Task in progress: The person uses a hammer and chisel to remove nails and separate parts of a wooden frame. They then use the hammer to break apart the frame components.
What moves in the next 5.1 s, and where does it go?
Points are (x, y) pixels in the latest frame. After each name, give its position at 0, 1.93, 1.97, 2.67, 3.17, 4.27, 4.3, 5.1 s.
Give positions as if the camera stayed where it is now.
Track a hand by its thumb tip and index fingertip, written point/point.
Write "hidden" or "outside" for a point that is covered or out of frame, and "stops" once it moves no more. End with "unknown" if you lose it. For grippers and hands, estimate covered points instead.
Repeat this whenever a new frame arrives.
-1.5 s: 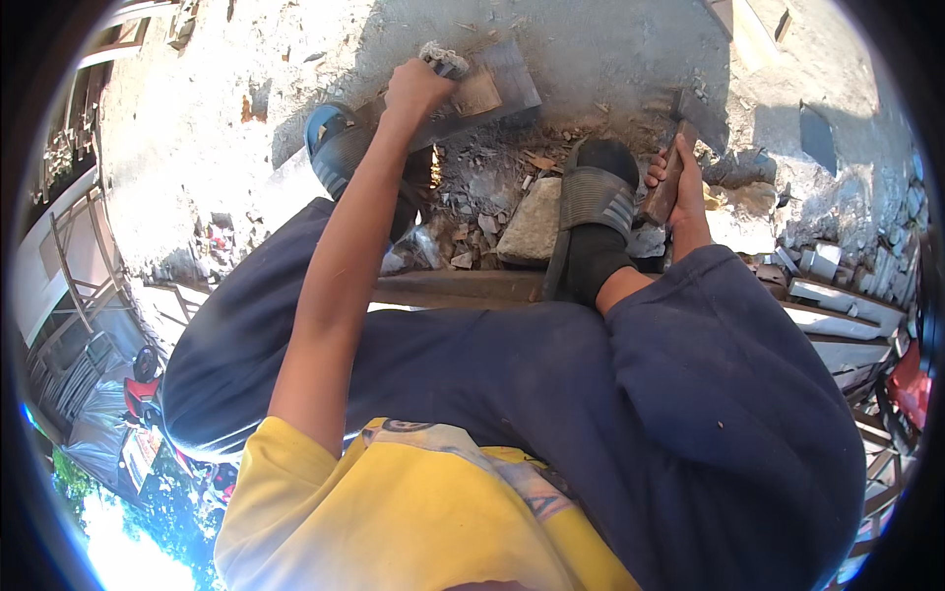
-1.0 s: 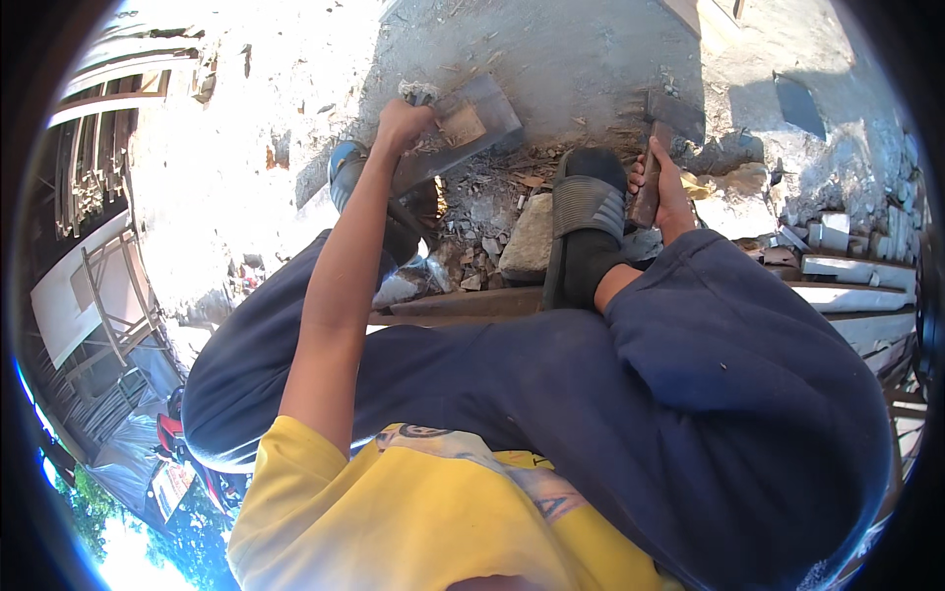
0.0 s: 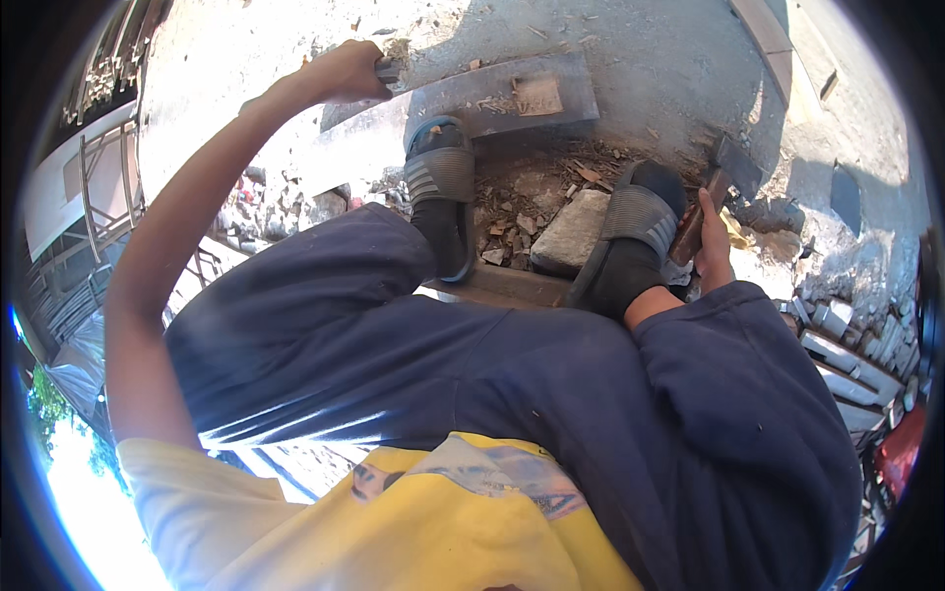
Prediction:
black chisel with frayed handle end: (388, 68) (316, 140) (313, 141) (323, 108) (758, 7) (693, 108) (693, 107) (682, 96)
wooden-handled hatchet hammer: (710, 197) (709, 191) (709, 191) (707, 182) (710, 207) (722, 206) (723, 206) (837, 176)
dark wooden plank with square notch: (443, 109) (449, 114) (447, 115) (502, 115) stops
left hand: (386, 92)/(365, 81) (335, 141)/(314, 150) (334, 143)/(313, 151) (357, 114)/(341, 113) (759, 35)/(735, 18) (747, 127)/(742, 106) (747, 127)/(741, 106) (738, 106)/(731, 96)
right hand: (701, 190)/(693, 207) (594, 152)/(598, 152) (594, 153)/(598, 154) (705, 170)/(713, 180) (685, 215)/(703, 229) (718, 198)/(709, 201) (719, 198)/(710, 201) (849, 162)/(828, 174)

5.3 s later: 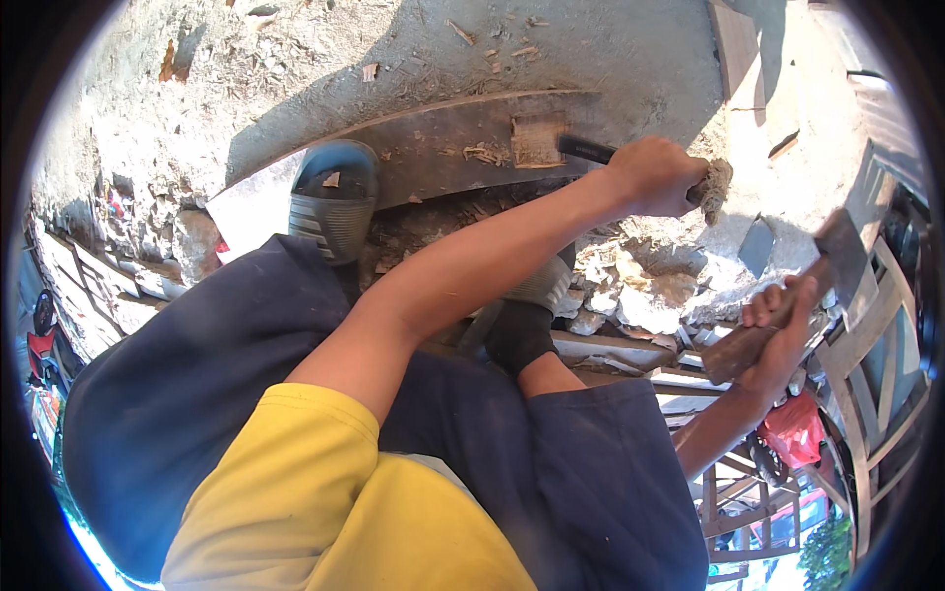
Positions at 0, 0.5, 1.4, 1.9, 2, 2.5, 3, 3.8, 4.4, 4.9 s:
black chisel with frayed handle end: (628, 161) (633, 160) (627, 158) (617, 150) (624, 155) (618, 151) (610, 147) (614, 154) (601, 149) (599, 146)
wooden-handled hatchet hammer: (794, 298) (805, 296) (784, 282) (764, 259) (793, 272) (789, 263) (766, 243) (768, 228) (717, 229) (728, 235)
left hand: (687, 200)/(684, 185) (688, 194)/(686, 180) (691, 181)/(682, 171) (681, 166)/(675, 158) (687, 169)/(679, 160) (679, 166)/(673, 157) (667, 162)/(662, 154) (669, 168)/(665, 158) (667, 160)/(660, 154) (661, 152)/(655, 146)
right hand: (802, 277)/(777, 276) (818, 279)/(795, 276) (799, 275)/(773, 280) (769, 245)/(748, 256) (801, 257)/(782, 263) (797, 251)/(777, 254) (777, 234)/(755, 241) (774, 213)/(759, 217) (737, 215)/(718, 225) (732, 221)/(715, 236)

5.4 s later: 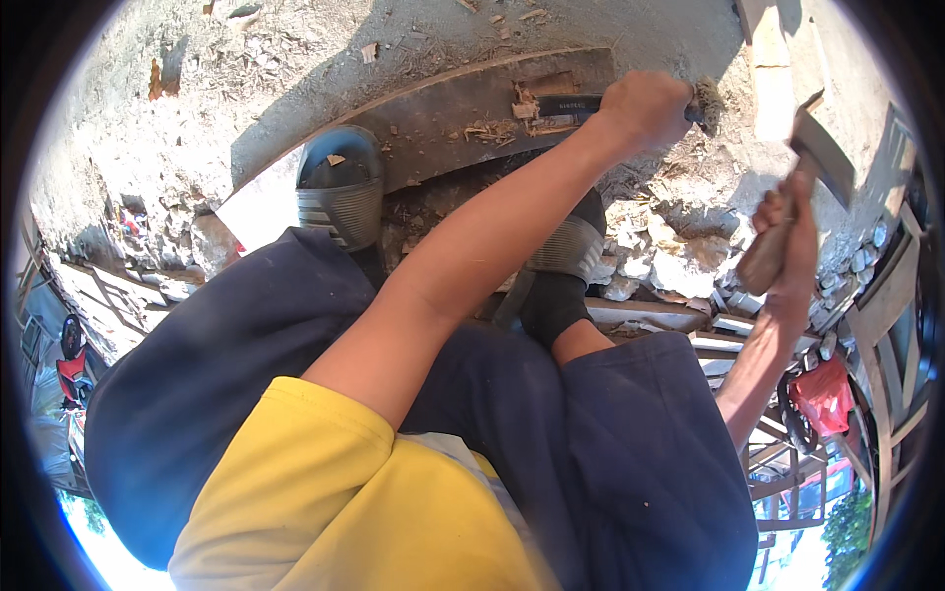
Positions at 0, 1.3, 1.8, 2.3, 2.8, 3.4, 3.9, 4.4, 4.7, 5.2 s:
black chisel with frayed handle end: (616, 106) (597, 99) (609, 109) (610, 150) (630, 133) (633, 139) (634, 127) stops
wooden-handled hatchet hammer: (796, 192) (760, 204) (767, 205) (721, 472) (650, 340) (797, 296) (778, 281) (762, 245) (825, 259) (817, 239)
left hand: (685, 117)/(678, 107) (663, 108)/(659, 94) (669, 121)/(668, 111) (677, 198)/(685, 176) (697, 190)/(706, 169) (699, 185)/(697, 167) (697, 161)/(695, 148) (699, 158)/(697, 144) (715, 151)/(703, 145) (705, 146)/(695, 138)
right hand: (795, 177)/(776, 186) (766, 194)/(745, 203) (768, 201)/(753, 211) (689, 489)/(691, 480) (644, 365)/(635, 363) (811, 304)/(785, 288) (778, 288)/(758, 282) (771, 247)/(748, 254) (831, 244)/(809, 249) (813, 224)/(791, 228)

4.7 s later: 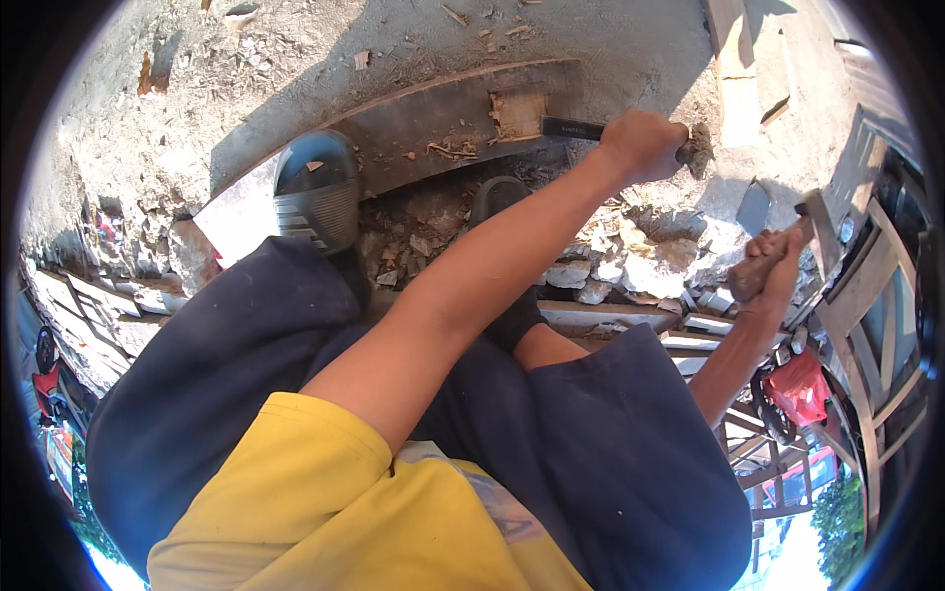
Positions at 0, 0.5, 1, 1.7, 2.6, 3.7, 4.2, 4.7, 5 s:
black chisel with frayed handle end: (614, 134) (610, 133) (607, 128) (608, 127) (595, 130) (595, 128) (583, 127) (586, 127) (607, 124)
wooden-handled hatchet hammer: (790, 244) (781, 228) (792, 218) (799, 252) (712, 214) (722, 207) (701, 199) (835, 296) (727, 200)
left hand: (680, 154)/(670, 149) (671, 150)/(662, 143) (655, 140)/(658, 132) (668, 143)/(665, 131) (647, 141)/(650, 134) (641, 136)/(647, 129) (630, 127)/(634, 121) (644, 144)/(641, 115) outside
right hand: (795, 230)/(774, 237) (776, 215)/(756, 220) (795, 202)/(774, 212) (810, 248)/(789, 243) (719, 208)/(695, 225) (734, 196)/(708, 210) (717, 189)/(703, 206) (843, 297)/(827, 286) (697, 211)/(702, 209)

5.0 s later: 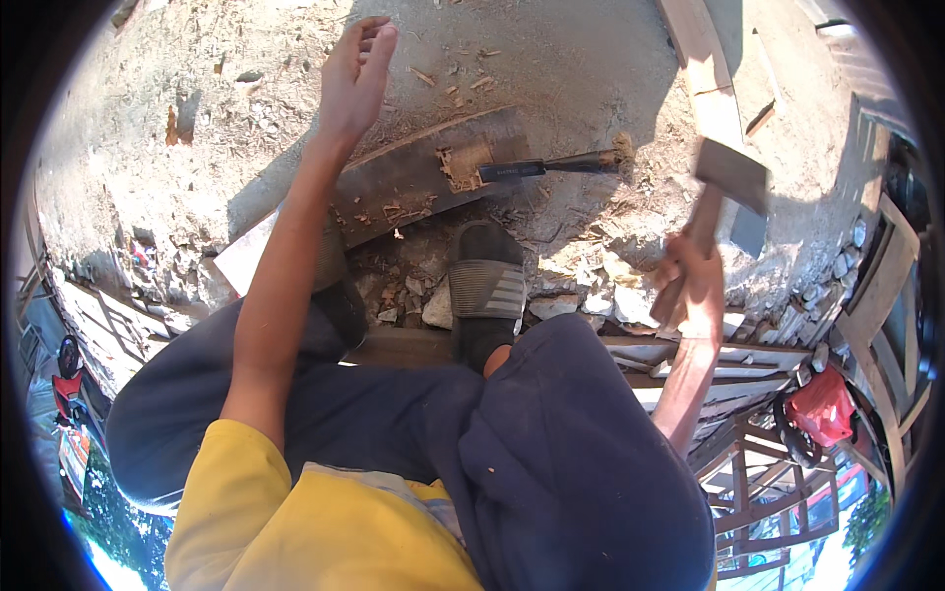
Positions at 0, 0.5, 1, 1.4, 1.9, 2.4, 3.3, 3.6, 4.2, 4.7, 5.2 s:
black chisel with frayed handle end: (554, 165) (554, 165) (554, 165) (554, 165) (554, 165) (586, 119) (550, 157) (554, 161) (553, 161) (531, 164) (613, 251)
wooden-handled hatchet hammer: (703, 225) (603, 231) (671, 258) (637, 236) (685, 241) (658, 228) (646, 238) (655, 240) (679, 260) (658, 203) (723, 277)
left hand: (393, 35)/(387, 24) (352, 125)/(327, 82) (383, 234)/(360, 152) (380, 233)/(361, 151) (382, 233)/(361, 153) (610, 122)/(587, 70) (634, 159)/(621, 111) (622, 165)/(623, 118) (603, 166)/(603, 158) (580, 164)/(580, 158) (672, 253)/(641, 260)
right hand: (671, 240)/(678, 237) (587, 230)/(588, 231) (674, 255)/(654, 257) (627, 243)/(618, 256) (674, 241)/(666, 248) (647, 221)/(647, 232) (641, 239)/(639, 244) (653, 241)/(655, 249) (678, 266)/(673, 270) (652, 240)/(655, 240) (728, 245)/(719, 242)

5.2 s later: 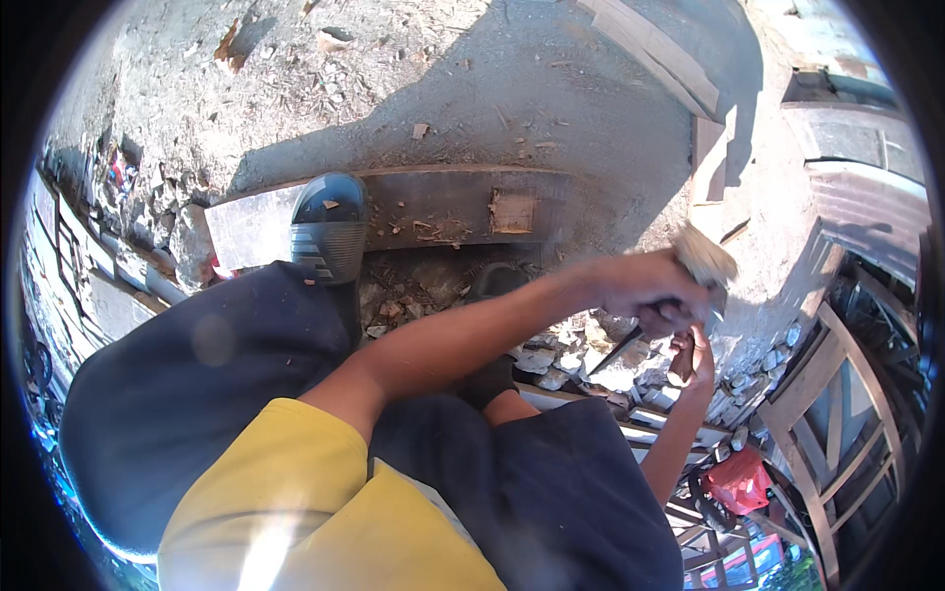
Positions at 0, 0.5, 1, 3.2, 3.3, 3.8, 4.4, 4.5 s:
black chisel with frayed handle end: (660, 312) (769, 376) (749, 449) (576, 233) stops
wooden-handled hatchet hammer: (685, 352) (635, 326) (635, 326) (604, 308) (608, 305) (657, 325) (684, 296) (668, 298)
left hand: (701, 320)/(679, 321) (694, 219)/(672, 232) (674, 267)/(674, 286) (621, 255)/(618, 235) (610, 254)/(610, 236) (607, 251)/(606, 241) (609, 236)/(604, 231) (608, 239)/(604, 233)
right hand: (693, 327)/(686, 324) (668, 326)/(669, 286) (733, 352)/(721, 317) (611, 292)/(605, 291) (623, 291)/(612, 290) (663, 310)/(646, 316) (688, 279)/(670, 287) (672, 279)/(657, 292)

